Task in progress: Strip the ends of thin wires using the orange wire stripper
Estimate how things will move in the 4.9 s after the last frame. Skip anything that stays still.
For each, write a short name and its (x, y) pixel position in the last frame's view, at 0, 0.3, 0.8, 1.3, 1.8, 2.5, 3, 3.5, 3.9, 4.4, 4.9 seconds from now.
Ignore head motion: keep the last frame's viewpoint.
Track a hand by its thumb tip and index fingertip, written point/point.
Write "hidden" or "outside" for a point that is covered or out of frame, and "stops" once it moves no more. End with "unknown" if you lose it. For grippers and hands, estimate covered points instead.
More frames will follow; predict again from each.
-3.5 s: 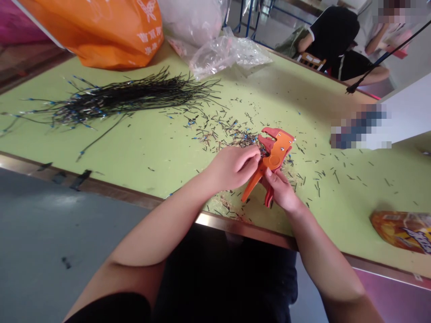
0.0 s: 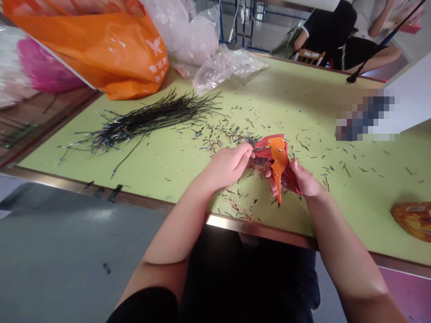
orange wire stripper: (279, 161) (279, 161) (277, 162) (278, 160) (276, 159) (276, 160) (274, 159) (274, 159) (274, 160) (371, 150) (279, 160)
thin black wire: (254, 150) (254, 150) (253, 150) (255, 149) (252, 149) (252, 146) (251, 145) (250, 145) (250, 144) (213, 125) (247, 140)
left hand: (248, 153)/(249, 160) (250, 152)/(249, 153) (247, 152)/(248, 158) (248, 151)/(250, 152) (247, 149)/(249, 150) (248, 145)/(251, 153) (245, 149)/(249, 152) (244, 148)/(248, 153) (237, 151)/(249, 150) (213, 123)/(223, 125) (241, 141)/(246, 143)
right hand: (294, 158)/(269, 178) (294, 159)/(269, 177) (284, 160)/(267, 176) (287, 159)/(268, 175) (279, 160)/(270, 177) (273, 166)/(266, 184) (278, 163)/(263, 182) (271, 164)/(265, 183) (270, 167)/(264, 184) (354, 143)/(332, 154) (290, 162)/(263, 177)

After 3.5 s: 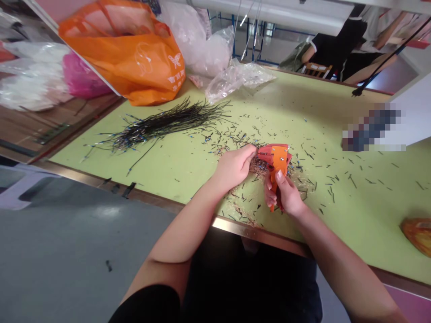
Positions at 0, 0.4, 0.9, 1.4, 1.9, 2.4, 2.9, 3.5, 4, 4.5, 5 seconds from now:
orange wire stripper: (279, 166) (279, 166) (374, 161) (284, 167) (288, 165) (287, 164) (289, 163) (322, 162) (295, 163) (295, 162) (394, 163)
thin black wire: (257, 152) (257, 150) (223, 132) (253, 147) (254, 147) (254, 147) (254, 147) (244, 141) (251, 146) (252, 147) (211, 131)
left hand: (250, 154)/(254, 159) (243, 157)/(255, 156) (223, 130)/(232, 132) (248, 148)/(252, 149) (243, 150)/(253, 149) (243, 151)/(253, 149) (243, 151)/(253, 150) (235, 139)/(241, 142) (244, 148)/(249, 150) (244, 149)/(249, 151) (212, 130)/(218, 134)
right hand: (276, 170)/(270, 189) (275, 173)/(269, 190) (357, 154)/(336, 163) (294, 169)/(268, 183) (302, 164)/(271, 180) (295, 167)/(272, 182) (287, 166)/(277, 186) (335, 159)/(311, 171) (305, 165)/(276, 179) (297, 166)/(280, 185) (353, 147)/(321, 165)

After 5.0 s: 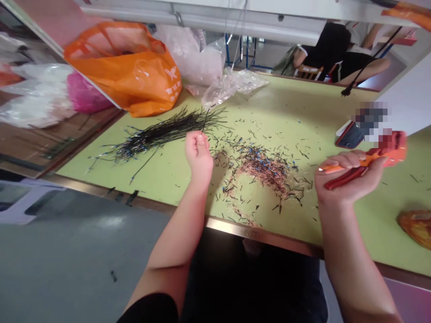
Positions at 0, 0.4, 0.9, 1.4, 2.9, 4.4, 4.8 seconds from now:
orange wire stripper: (372, 157) (300, 159) (287, 162) (286, 161) (277, 164) (286, 160) (279, 164)
thin black wire: (206, 137) (242, 148) (247, 150) (247, 150) (252, 153) stops
left hand: (206, 137)/(213, 140) (237, 151)/(240, 151) (242, 153)/(245, 153) (242, 154)/(245, 154) (250, 155)/(254, 157) (247, 154)/(250, 154) (247, 154)/(249, 155)
right hand: (335, 144)/(310, 163) (298, 163)/(278, 168) (294, 165)/(270, 177) (290, 165)/(272, 180) (287, 161)/(266, 178) (295, 156)/(271, 171) (284, 164)/(268, 183)

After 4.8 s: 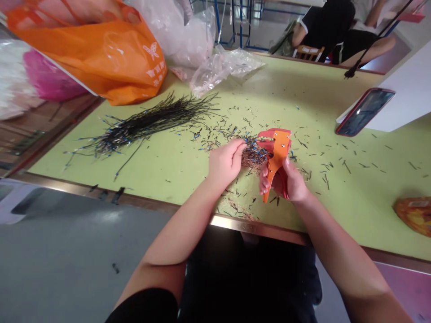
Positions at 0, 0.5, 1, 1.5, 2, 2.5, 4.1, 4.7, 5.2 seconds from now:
orange wire stripper: (278, 155) (277, 156) (275, 156) (293, 150) (286, 155) (282, 156) (282, 155) (286, 154) (298, 151)
thin black wire: (246, 142) (246, 142) (243, 143) (237, 140) (255, 149) (265, 160) (265, 162) (265, 163) (261, 156)
left hand: (243, 144)/(245, 145) (243, 144)/(246, 146) (239, 143)/(243, 147) (234, 141)/(237, 142) (252, 152)/(252, 154) (261, 164)/(258, 172) (262, 165)/(257, 175) (261, 166)/(258, 175) (260, 158)/(260, 165)
right hand: (284, 155)/(265, 175) (281, 156)/(267, 178) (273, 161)/(265, 181) (303, 148)/(278, 162) (287, 162)/(265, 166) (284, 164)/(264, 163) (281, 161)/(265, 168) (283, 159)/(268, 171) (314, 137)/(287, 156)

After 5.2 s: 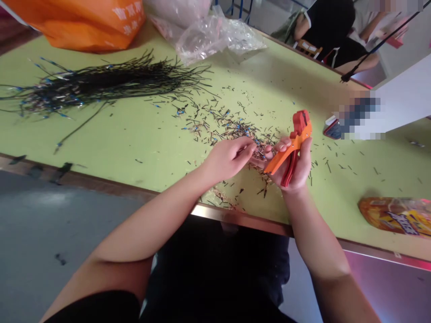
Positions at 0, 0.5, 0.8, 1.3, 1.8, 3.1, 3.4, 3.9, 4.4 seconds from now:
orange wire stripper: (295, 145) (299, 149) (293, 146) (291, 144) (292, 144) (293, 144) (295, 144) (320, 141) (314, 142)
thin black wire: (256, 145) (261, 165) (259, 161) (257, 157) (258, 154) (255, 152) (256, 151) (254, 146) (255, 144)
left hand: (255, 147)/(252, 155) (261, 171)/(262, 170) (261, 166)/(252, 172) (260, 161)/(251, 168) (256, 160)/(253, 164) (259, 157)/(255, 163) (259, 156)/(256, 161) (253, 150)/(256, 151) (258, 144)/(258, 151)
right hand: (314, 133)/(283, 149) (329, 139)/(290, 162) (311, 133)/(287, 154) (304, 132)/(278, 143) (304, 132)/(279, 146) (306, 134)/(285, 143) (308, 133)/(289, 143) (332, 131)/(316, 139) unknown

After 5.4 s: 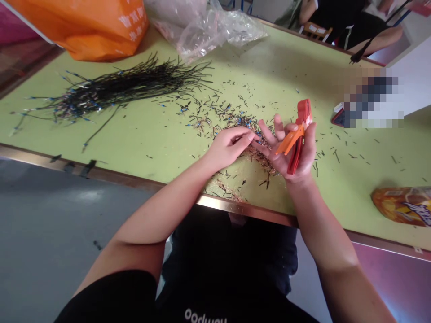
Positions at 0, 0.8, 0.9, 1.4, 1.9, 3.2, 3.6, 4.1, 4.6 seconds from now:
orange wire stripper: (300, 132) (295, 132) (296, 133) (294, 130) (288, 132) (287, 139) (285, 130) (288, 134) (268, 142)
thin black wire: (254, 135) (250, 128) (247, 125) (244, 124) (261, 147) (248, 133) (235, 121) (238, 120) (243, 123)
left hand: (256, 134)/(257, 143) (251, 130)/(255, 131) (249, 126)/(253, 130) (246, 121)/(250, 129) (260, 149)/(263, 152) (253, 136)/(261, 120) (239, 118)/(244, 107) (240, 121)/(243, 118) (240, 123)/(244, 124)
right hand: (317, 117)/(293, 131) (313, 119)/(286, 139) (312, 119)/(284, 140) (308, 117)/(281, 134) (298, 120)/(273, 133) (299, 124)/(278, 149) (276, 134)/(268, 124) (275, 130)/(269, 150) (263, 142)/(253, 159)

